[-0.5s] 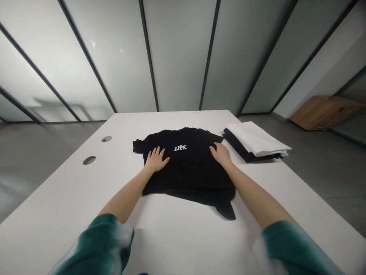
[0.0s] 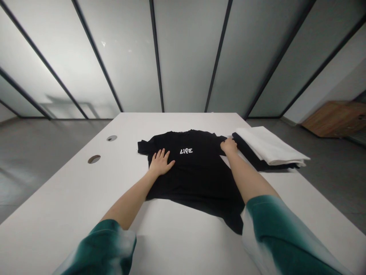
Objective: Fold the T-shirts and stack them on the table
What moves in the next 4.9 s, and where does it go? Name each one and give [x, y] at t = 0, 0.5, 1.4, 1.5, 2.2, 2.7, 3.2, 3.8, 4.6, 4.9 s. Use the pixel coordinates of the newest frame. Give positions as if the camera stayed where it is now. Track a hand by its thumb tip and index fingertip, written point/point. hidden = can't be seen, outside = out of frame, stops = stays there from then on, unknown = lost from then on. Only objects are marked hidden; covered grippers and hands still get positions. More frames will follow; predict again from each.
right hand: [223, 142]/[227, 140] [232, 138]/[233, 136] [200, 144]/[199, 144] [198, 146]/[197, 145] [216, 154]/[216, 153] [224, 153]/[220, 151] [206, 159]/[207, 151] [201, 161]/[201, 154] stops

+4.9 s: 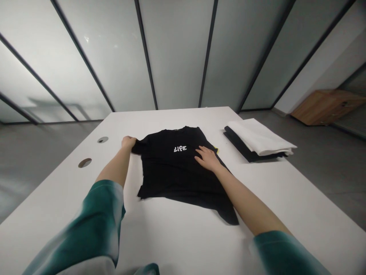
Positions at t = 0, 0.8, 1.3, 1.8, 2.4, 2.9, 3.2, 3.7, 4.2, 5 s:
left hand: [137, 140]/[135, 140] [131, 143]/[126, 140] [132, 146]/[125, 148] [134, 148]/[130, 150] [137, 148]/[135, 149] [154, 147]/[161, 139] [164, 146]/[165, 142] [171, 145]/[171, 142] [169, 138]/[167, 135] [166, 141]/[159, 135]

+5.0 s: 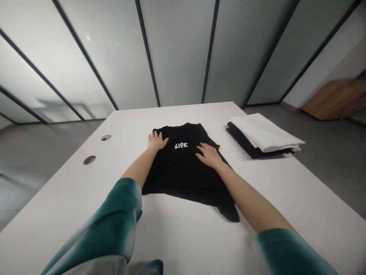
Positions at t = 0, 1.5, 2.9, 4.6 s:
left hand: [168, 138]/[160, 132] [175, 142]/[165, 135] [146, 186]/[147, 177] [163, 125]/[158, 124]
right hand: [196, 154]/[196, 147] [194, 138]/[198, 132] [232, 177]/[226, 164] [200, 128]/[205, 122]

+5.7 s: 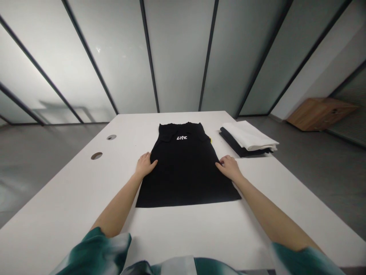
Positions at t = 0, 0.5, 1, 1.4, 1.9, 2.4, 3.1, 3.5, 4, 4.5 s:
black T-shirt with white and yellow print: [185, 159] [185, 158] [185, 159] [184, 146] [183, 145] [184, 152] [185, 153] stops
left hand: [156, 160]/[151, 154] [158, 171]/[154, 164] [148, 195]/[149, 196] [156, 141]/[161, 138] [170, 162]/[170, 153] [170, 177]/[169, 165] [160, 154]/[151, 142] [158, 150]/[152, 150] [161, 154]/[162, 149] [157, 158]/[158, 154]
right hand: [217, 163]/[219, 165] [217, 177]/[215, 169] unknown

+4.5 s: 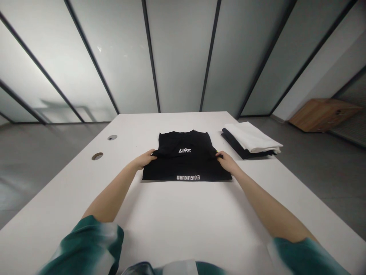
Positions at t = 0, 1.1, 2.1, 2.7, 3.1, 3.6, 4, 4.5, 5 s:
left hand: [158, 159]/[159, 155] [155, 145]/[152, 141] [160, 150]/[156, 146] [151, 163]/[149, 164] [152, 165]/[149, 161] [148, 165]/[147, 163] [148, 166]/[146, 169] [149, 168]/[148, 164] [157, 171]/[159, 162]
right hand: [218, 159]/[215, 157] [214, 145]/[214, 141] [211, 147]/[213, 142] [221, 165]/[221, 165] [220, 170]/[221, 164] [230, 168]/[227, 165] [227, 172]/[226, 173] [233, 165]/[230, 164] [226, 168]/[221, 162]

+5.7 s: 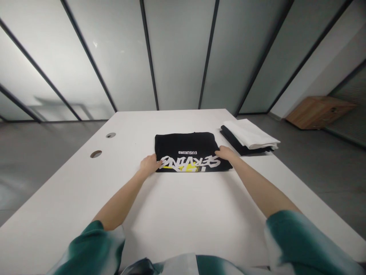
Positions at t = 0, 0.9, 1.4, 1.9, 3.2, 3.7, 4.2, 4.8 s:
black T-shirt with white and yellow print: [188, 152] [190, 156] [191, 156] [191, 157] [187, 122] [184, 146] [184, 146] [184, 152]
left hand: [161, 161]/[157, 161] [176, 141]/[174, 137] [181, 140]/[177, 138] [181, 138]/[179, 138] [158, 122]/[159, 123] [162, 156]/[161, 154] [162, 156]/[162, 154] [161, 156]/[160, 157]
right hand: [215, 152]/[217, 152] [223, 154]/[223, 152] [216, 158]/[216, 156] [210, 159]/[210, 157] [216, 127]/[216, 125] [209, 157]/[207, 153] [210, 157]/[207, 155] [212, 156]/[210, 155]

